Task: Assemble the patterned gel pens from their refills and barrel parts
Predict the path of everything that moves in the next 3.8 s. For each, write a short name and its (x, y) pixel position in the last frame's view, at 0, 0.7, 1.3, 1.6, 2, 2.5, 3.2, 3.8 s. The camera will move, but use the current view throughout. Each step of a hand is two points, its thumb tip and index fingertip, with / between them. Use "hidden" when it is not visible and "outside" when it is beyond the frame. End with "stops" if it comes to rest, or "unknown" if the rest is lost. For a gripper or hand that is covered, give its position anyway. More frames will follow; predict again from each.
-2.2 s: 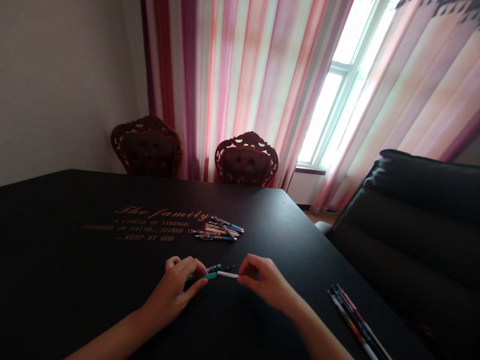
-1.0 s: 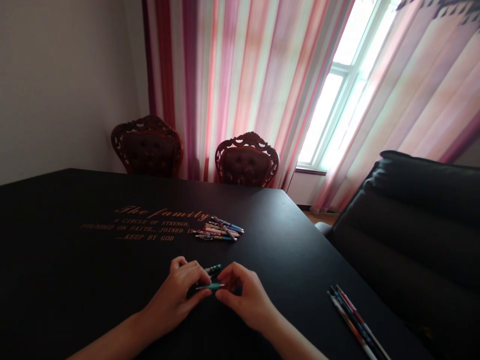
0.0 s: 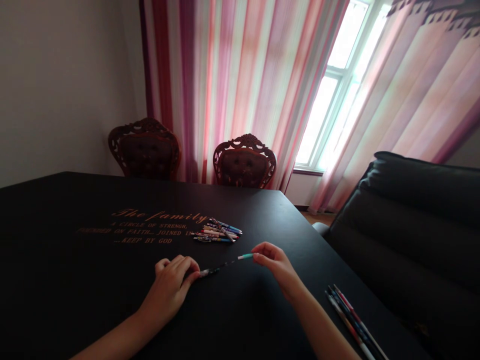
teal pen grip: (247, 256) (236, 266) (239, 259) (250, 254) (246, 259) (235, 269) stops
white pen tip section: (254, 254) (244, 264) (247, 260) (256, 254) (253, 257) (242, 267) (241, 265) hidden
gel refill with clear end: (217, 268) (217, 269) (221, 261) (233, 254) (231, 263) hidden hidden hidden
left hand: (199, 274)/(198, 276) (200, 276)/(200, 278) (200, 278)/(201, 266) (197, 268)/(198, 267) (200, 272)/(201, 270) stops
right hand: (253, 254)/(253, 254) (241, 267)/(243, 263) (245, 260)/(244, 259) (255, 253)/(255, 253) (252, 258)/(251, 256) (240, 270)/(240, 266) (237, 266)/(240, 271) (238, 261)/(240, 285)

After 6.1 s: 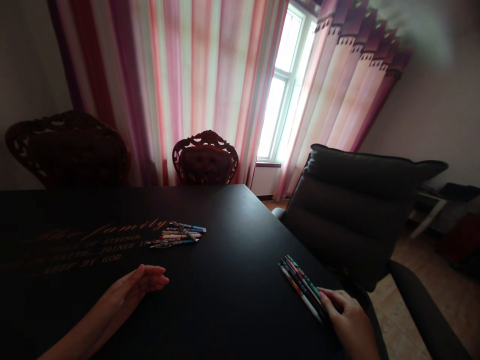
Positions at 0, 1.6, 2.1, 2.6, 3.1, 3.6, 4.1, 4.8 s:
green patterned pen barrel: (297, 271) (291, 262) stops
teal pen grip: (313, 292) (297, 270) stops
dark patterned pen barrel: hidden (163, 264) (160, 270) (167, 274) (174, 277) (169, 276) stops
right hand: (322, 294)/(318, 292) (192, 269)/(191, 273) (190, 268)/(191, 272) (196, 253)/(197, 271) (197, 250)/(197, 276) (189, 267)/(192, 268) (192, 267)/(194, 264) (193, 267)/(195, 263)

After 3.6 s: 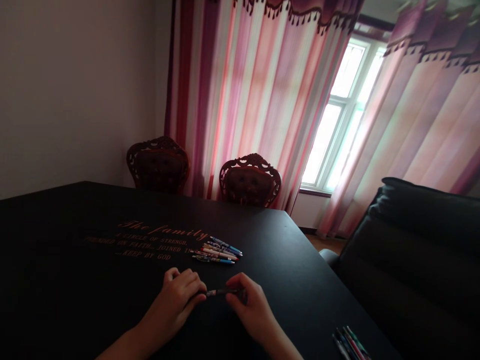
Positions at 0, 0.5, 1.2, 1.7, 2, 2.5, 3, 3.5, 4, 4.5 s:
gray pen grip: (223, 291) (222, 291) (225, 290) (226, 293) (245, 280) (233, 291) (241, 294) (218, 303) (210, 316) (213, 297)
silvery pen tip section: hidden hidden (235, 288) (247, 281) (253, 278) (242, 286) (235, 293) (228, 300) (238, 311) (231, 295)
gel refill with amber end: hidden hidden hidden hidden (230, 283) (219, 298) (220, 299) (220, 299) (220, 299) hidden
left hand: (204, 294)/(207, 296) (201, 292)/(207, 292) (204, 291)/(207, 292) (204, 292)/(206, 294) (196, 287)/(201, 287) (202, 299)/(204, 290) (197, 304)/(199, 307) (208, 308)/(211, 308) (203, 326)/(207, 311) (208, 300)/(207, 298)
right hand: (227, 291)/(228, 293) (229, 292)/(231, 289) (230, 292)/(232, 288) (232, 285)/(233, 293) (250, 274)/(252, 278) (238, 285)/(239, 285) (247, 287)/(245, 287) (225, 300)/(223, 297) (250, 318)/(245, 301) (239, 304)/(238, 299)

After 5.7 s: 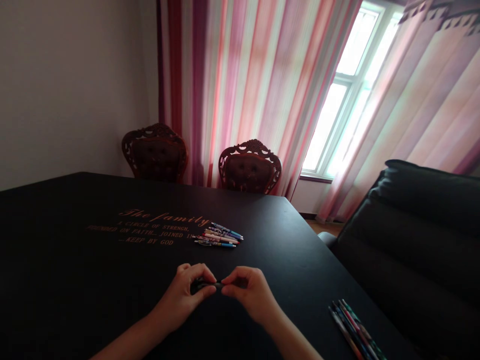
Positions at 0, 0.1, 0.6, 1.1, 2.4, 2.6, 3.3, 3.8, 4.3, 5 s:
gray pen grip: (217, 285) (217, 284) (248, 258) (246, 261) (245, 262) (243, 265) (227, 275) stops
silvery pen tip section: (223, 285) (223, 284) (255, 259) (255, 259) (253, 262) (251, 264) (237, 273) hidden hidden hidden
gel refill with amber end: hidden hidden (222, 283) (218, 268) (228, 263) (225, 266) hidden hidden hidden hidden
left hand: (215, 288)/(212, 285) (215, 289)/(213, 285) (203, 283)/(205, 283) (201, 271)/(201, 275) (202, 273)/(202, 274) (203, 272)/(203, 273) (208, 281)/(209, 280) stops
right hand: (221, 291)/(223, 287) (222, 288)/(223, 285) (253, 260)/(254, 259) (253, 261)/(254, 259) (251, 265)/(252, 262) (250, 267)/(251, 264) (234, 277)/(235, 274) (235, 267)/(237, 280) (233, 275)/(236, 280) (234, 267)/(238, 292)

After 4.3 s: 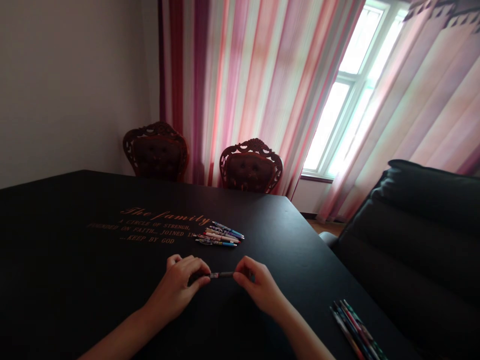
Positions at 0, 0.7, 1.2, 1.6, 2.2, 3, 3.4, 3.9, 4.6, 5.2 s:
dark patterned pen barrel: (209, 276) (209, 277) (210, 265) (213, 255) (211, 257) (362, 314) (355, 308) stops
gray pen grip: (227, 274) (227, 276) (236, 265) (239, 257) (236, 266) (395, 357) (391, 358) hidden hidden hidden
black and gold patterned pen barrel: hidden hidden hidden hidden hidden (209, 241) (209, 241) (209, 241) (207, 257) (210, 274)
blue pen grip with tip: hidden hidden hidden hidden hidden (229, 244) (229, 244) (229, 244) (226, 264) (233, 276)
left hand: (209, 280)/(210, 278) (207, 280)/(210, 279) (202, 257)/(203, 247) (200, 252)/(205, 257) (197, 248)/(202, 255) (203, 257)/(206, 261) (203, 257)/(207, 263) (203, 258)/(209, 268) (195, 269)/(204, 255) (206, 271)/(210, 279)
right hand: (234, 274)/(237, 279) (235, 266)/(239, 290) (236, 269)/(237, 266) (245, 259)/(246, 257) (239, 270)/(239, 267) outside outside (245, 265)/(241, 251) (228, 261)/(229, 273) (237, 279)/(238, 273)

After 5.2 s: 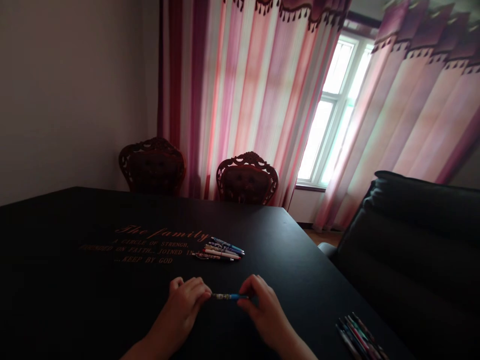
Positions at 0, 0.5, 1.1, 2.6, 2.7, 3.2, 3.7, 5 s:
black and gold patterned pen barrel: (214, 296) (216, 293) (215, 295) (204, 286) stops
blue pen grip with tip: (235, 297) (236, 295) (238, 293) (253, 287) (246, 282) (232, 316) (227, 327) hidden
left hand: (209, 293)/(213, 301) (209, 291)/(211, 298) (209, 292)/(208, 305) (203, 306)/(204, 304) (204, 304)/(206, 299) (226, 336)/(233, 303) (229, 358)/(233, 320) (220, 325)/(218, 328)
right hand: (240, 300)/(241, 294) (241, 292)/(242, 304) (243, 293)/(243, 292) (255, 276)/(254, 282) (251, 282)/(248, 283) (236, 313)/(232, 306) (231, 321)/(231, 316) (224, 321)/(221, 320)

